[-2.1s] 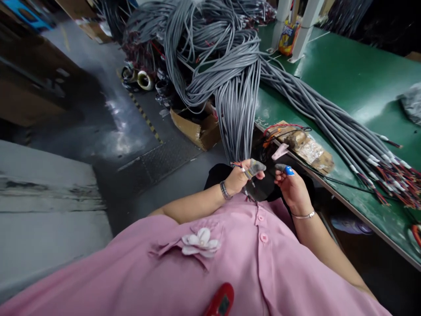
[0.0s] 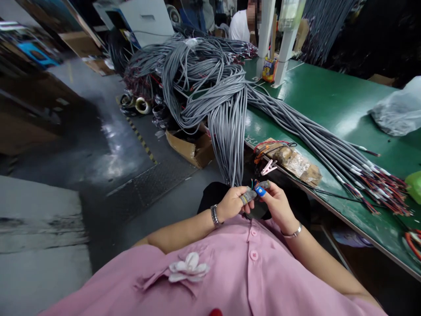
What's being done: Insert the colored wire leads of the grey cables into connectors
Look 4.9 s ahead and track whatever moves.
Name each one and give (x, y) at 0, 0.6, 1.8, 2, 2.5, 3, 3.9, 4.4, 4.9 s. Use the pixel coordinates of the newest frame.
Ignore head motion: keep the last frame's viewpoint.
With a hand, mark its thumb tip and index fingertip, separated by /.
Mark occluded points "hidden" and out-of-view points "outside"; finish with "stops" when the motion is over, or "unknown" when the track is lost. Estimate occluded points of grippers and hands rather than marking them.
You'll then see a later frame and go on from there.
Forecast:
left hand: (256, 193)/(252, 206) (252, 186)/(251, 195) (253, 197)/(251, 203) (252, 194)/(249, 201) (252, 193)/(250, 200) (251, 192)/(249, 198) (251, 189)/(248, 197) (250, 192)/(247, 197) (255, 182)/(255, 187)
right hand: (258, 190)/(258, 189) (257, 191)/(260, 193) (256, 193)/(256, 193) (257, 193)/(257, 193) (258, 192)/(258, 194) (257, 190)/(257, 190) (256, 191)/(259, 193) (281, 174)/(267, 178) (278, 164)/(268, 170)

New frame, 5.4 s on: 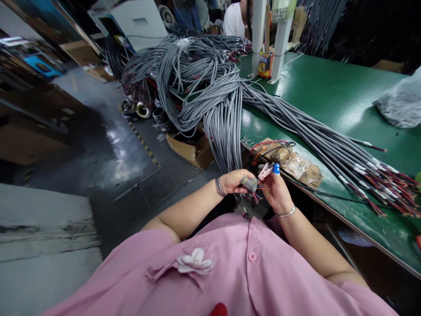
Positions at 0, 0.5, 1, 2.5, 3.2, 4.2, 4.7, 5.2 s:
left hand: (254, 187)/(255, 190) (252, 190)/(251, 195) (255, 186)/(254, 191) (254, 185)/(253, 189) (252, 187)/(251, 192) (256, 186)/(253, 192) (250, 188)/(247, 195) (256, 196)/(253, 200)
right hand: (276, 166)/(266, 171) (271, 170)/(264, 174) (272, 167)/(266, 173) (274, 165)/(263, 170) (274, 167)/(264, 170) (276, 166)/(265, 172) (265, 189)/(258, 189) (254, 188)/(255, 190)

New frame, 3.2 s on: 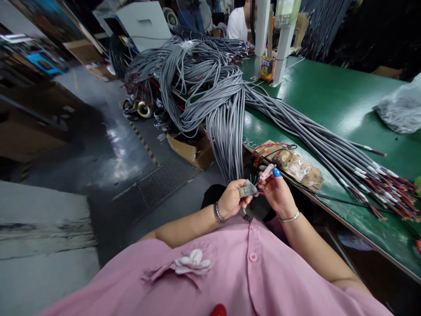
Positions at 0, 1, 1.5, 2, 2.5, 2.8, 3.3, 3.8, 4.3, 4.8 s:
left hand: (254, 188)/(253, 193) (259, 188)/(255, 193) (252, 189)/(249, 196) (258, 197)/(254, 202) (253, 189)/(251, 195) (253, 187)/(250, 194) (256, 186)/(254, 190) (258, 188)/(255, 192) (257, 190)/(254, 196) (257, 187)/(254, 191)
right hand: (276, 169)/(266, 172) (278, 167)/(267, 173) (267, 190)/(260, 190) (257, 189)/(257, 191) (259, 186)/(259, 189) (261, 187)/(261, 190) (273, 171)/(266, 177) (277, 167)/(268, 172) (283, 169)/(265, 173) (279, 170)/(267, 175)

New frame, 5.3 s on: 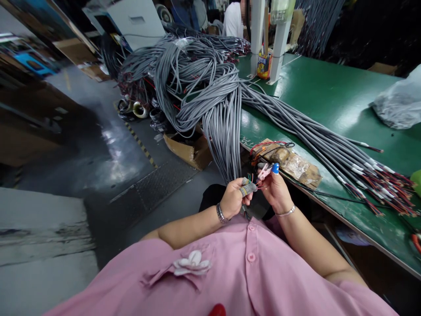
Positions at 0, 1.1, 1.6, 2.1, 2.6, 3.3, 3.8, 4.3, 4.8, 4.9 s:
left hand: (255, 186)/(252, 191) (252, 185)/(248, 192) (248, 181)/(249, 184) (250, 185)/(247, 190) (254, 196)/(250, 200) (252, 190)/(249, 198) (256, 194)/(252, 201) (249, 188)/(248, 194) (253, 192)/(251, 199) (251, 189)/(249, 198)
right hand: (273, 166)/(264, 169) (278, 166)/(264, 172) (274, 168)/(265, 171) (278, 169)/(263, 174) (256, 189)/(257, 191) (259, 189)/(258, 191) (256, 188)/(257, 189) (261, 185)/(260, 187) (252, 186)/(255, 190) (253, 186)/(255, 190)

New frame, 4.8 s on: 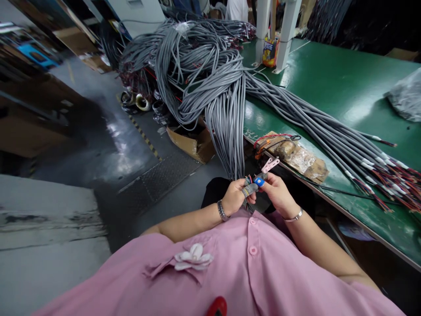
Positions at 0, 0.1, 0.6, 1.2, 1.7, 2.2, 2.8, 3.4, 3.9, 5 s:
grey cable with colored wire leads: (251, 184) (250, 183) (247, 180) (251, 174) (251, 176) (254, 176) stops
left hand: (257, 185)/(254, 193) (255, 183)/(253, 191) (251, 181)/(250, 186) (256, 175)/(255, 181) (256, 178)/(254, 184) (259, 177)/(257, 184) stops
right hand: (256, 180)/(259, 184) (257, 179)/(259, 183) (273, 172)/(266, 178) (278, 159)/(270, 165) (282, 159)/(267, 164) (277, 159)/(270, 167) (281, 159)/(270, 164) stops

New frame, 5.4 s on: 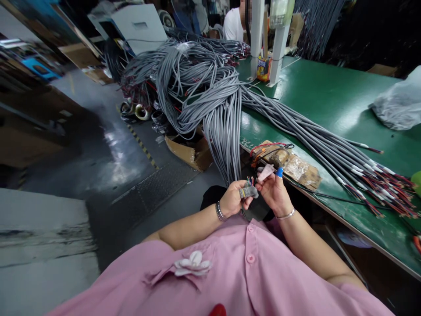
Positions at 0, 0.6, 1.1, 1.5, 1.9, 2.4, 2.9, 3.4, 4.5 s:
left hand: (254, 188)/(254, 194) (253, 189)/(252, 195) (253, 185)/(253, 189) (253, 185)/(253, 190) (257, 197)/(254, 199) (194, 263)/(234, 241) unknown
right hand: (280, 169)/(266, 174) (276, 170)/(264, 174) (275, 167)/(262, 171) (278, 166)/(263, 172) (281, 171)/(267, 178) (276, 183)/(266, 188) (283, 190)/(268, 193) (314, 189)/(304, 184) (315, 170)/(314, 180)

